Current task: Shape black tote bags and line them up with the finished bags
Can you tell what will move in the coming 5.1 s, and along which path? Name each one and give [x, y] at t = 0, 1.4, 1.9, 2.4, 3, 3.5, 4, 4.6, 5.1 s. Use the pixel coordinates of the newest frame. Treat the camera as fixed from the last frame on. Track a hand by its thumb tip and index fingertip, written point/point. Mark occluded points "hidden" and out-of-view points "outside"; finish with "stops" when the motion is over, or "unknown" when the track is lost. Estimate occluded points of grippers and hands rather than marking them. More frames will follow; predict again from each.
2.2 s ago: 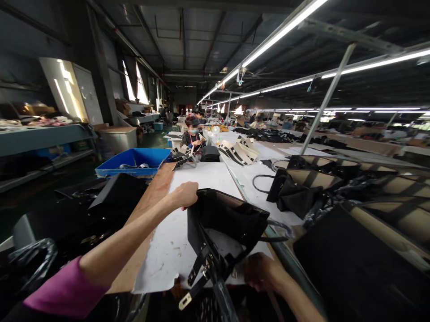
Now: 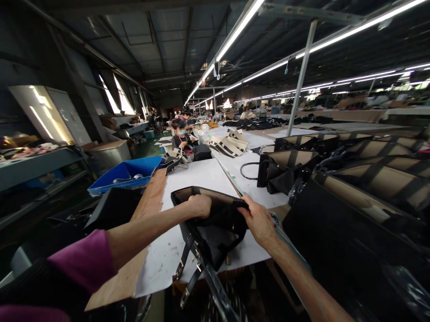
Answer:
black tote bag with tan lining: [210, 227] [208, 224] [206, 221] [205, 221] [205, 220] [204, 220] [205, 218] [198, 219] [202, 217]
right hand: [243, 208]/[241, 207] [238, 202]/[239, 198] [237, 200]/[234, 193] [235, 196]/[234, 198] [220, 192]/[223, 198] [217, 191]/[220, 194] [206, 189]/[208, 193] stops

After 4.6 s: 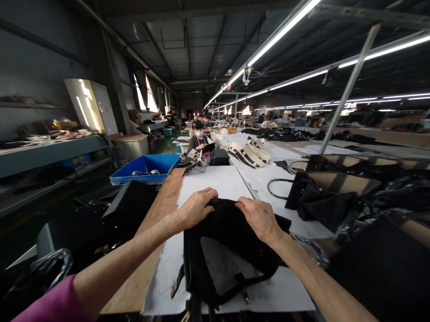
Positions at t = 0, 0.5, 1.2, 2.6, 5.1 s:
black tote bag with tan lining: [228, 241] [233, 240] [233, 239] [240, 249] [249, 259]
left hand: [213, 209]/[218, 203] [216, 202]/[215, 204] [215, 200]/[217, 198] [220, 202]/[225, 202] [200, 218]/[202, 221]
right hand: [238, 203]/[241, 208] [238, 204]/[241, 209] [233, 202]/[234, 207] [258, 217]/[260, 218] [268, 224]/[275, 232]

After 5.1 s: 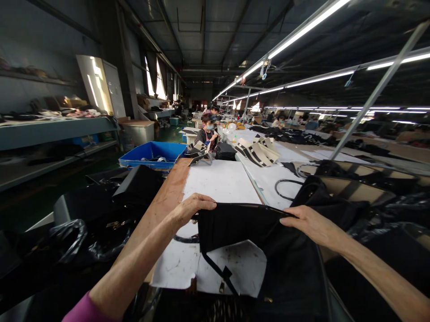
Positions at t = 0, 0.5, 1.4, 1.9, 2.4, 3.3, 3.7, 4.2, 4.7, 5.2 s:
black tote bag with tan lining: [262, 250] [266, 248] [254, 244] [253, 244] [255, 245] [259, 244] [257, 242] [252, 239] [271, 257] [270, 255]
left hand: [216, 207]/[216, 210] [224, 206]/[225, 205] [222, 219]/[223, 211] [219, 208]/[222, 206] [225, 212]/[225, 207] [228, 207]/[229, 210] [227, 206]/[231, 208] [248, 202]/[246, 203] [243, 205]/[246, 208] [245, 207]/[258, 206]
right hand: [282, 221]/[288, 229] [283, 219]/[288, 224] [250, 202]/[247, 204] [251, 215]/[251, 221] [258, 210]/[259, 215] [258, 203]/[259, 208] [260, 202]/[258, 207] [275, 215]/[277, 200] [296, 221]/[289, 222] [294, 223]/[289, 226]

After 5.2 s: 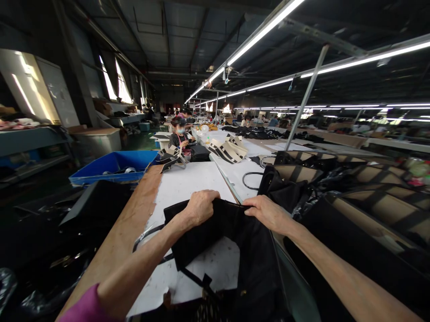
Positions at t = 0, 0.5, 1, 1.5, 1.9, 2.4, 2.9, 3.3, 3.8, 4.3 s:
black tote bag with tan lining: [232, 246] [230, 244] [225, 242] [225, 242] [224, 240] [223, 243] [224, 244] [226, 247] [232, 249] [231, 251]
left hand: [209, 206]/[221, 202] [223, 203]/[224, 201] [225, 199]/[224, 203] [224, 200]/[226, 202] [225, 199]/[226, 202] [229, 199]/[229, 200] [229, 199]/[227, 202] [216, 200]/[215, 204] [193, 208]/[194, 214] [174, 220]/[176, 229]
right hand: [249, 211]/[247, 215] [249, 210]/[248, 214] [241, 209]/[244, 208] [239, 205]/[243, 209] [234, 201]/[237, 203] [238, 208]/[236, 202] [242, 203]/[249, 212] [250, 211]/[243, 211] [252, 213]/[243, 207] [243, 211]/[245, 196]

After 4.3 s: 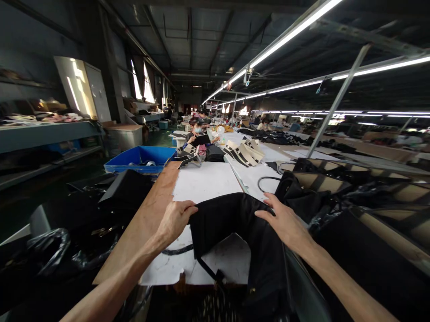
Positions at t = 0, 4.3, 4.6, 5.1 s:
black tote bag with tan lining: [376, 268] [376, 268] [383, 291] [353, 273]
left hand: [196, 209]/[196, 217] [375, 319]/[359, 287] [380, 306]/[369, 270] [358, 275]/[343, 253]
right hand: [259, 210]/[261, 196] outside outside [370, 321]/[355, 303]

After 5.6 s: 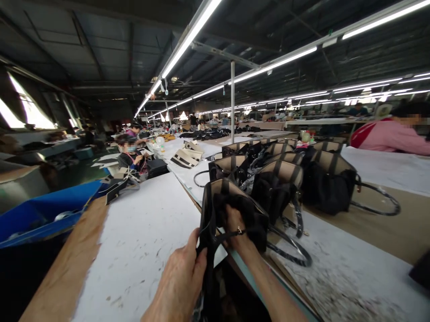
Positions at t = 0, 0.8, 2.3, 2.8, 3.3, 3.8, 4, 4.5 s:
black tote bag with tan lining: [230, 224] [154, 262] [162, 263] [171, 258] [171, 255] [167, 255] stops
left hand: [203, 249]/[202, 233] [100, 314]/[109, 280] [146, 217]/[147, 220] [156, 230]/[163, 215] [158, 228]/[167, 216] [158, 240]/[154, 242] [157, 241]/[156, 231] [146, 228]/[145, 220]

